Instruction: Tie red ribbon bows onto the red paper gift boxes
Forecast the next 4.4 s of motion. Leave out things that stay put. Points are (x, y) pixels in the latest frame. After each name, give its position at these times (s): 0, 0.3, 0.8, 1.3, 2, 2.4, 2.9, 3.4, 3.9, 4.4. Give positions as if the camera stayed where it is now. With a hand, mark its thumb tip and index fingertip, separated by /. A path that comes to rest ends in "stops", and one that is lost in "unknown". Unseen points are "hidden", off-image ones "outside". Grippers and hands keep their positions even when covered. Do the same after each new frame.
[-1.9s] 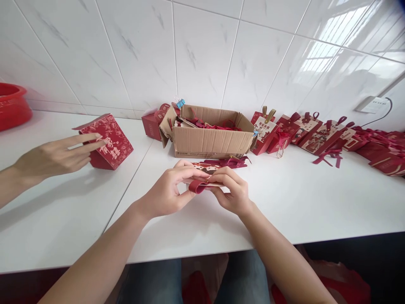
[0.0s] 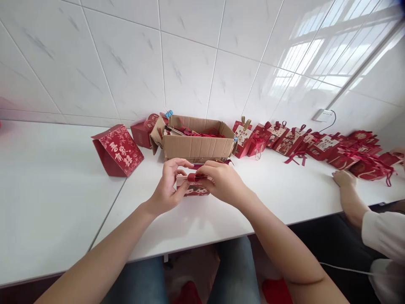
red gift box with cartoon couple, cream flap and ribbon: (196, 185) (195, 194) (202, 193) (232, 181) (268, 167) stops
red floral gift box with gold characters: (118, 151) (118, 151) (118, 151) (118, 151) (161, 172) (178, 181) (176, 178) stops
left hand: (190, 181)/(186, 164) (192, 181)/(185, 163) (197, 182)/(202, 179) (118, 142)/(73, 131) (151, 161)/(150, 155) (172, 169)/(168, 158) (171, 164)/(166, 166) stops
right hand: (199, 178)/(198, 180) (208, 177)/(199, 180) (212, 201)/(215, 181) unknown

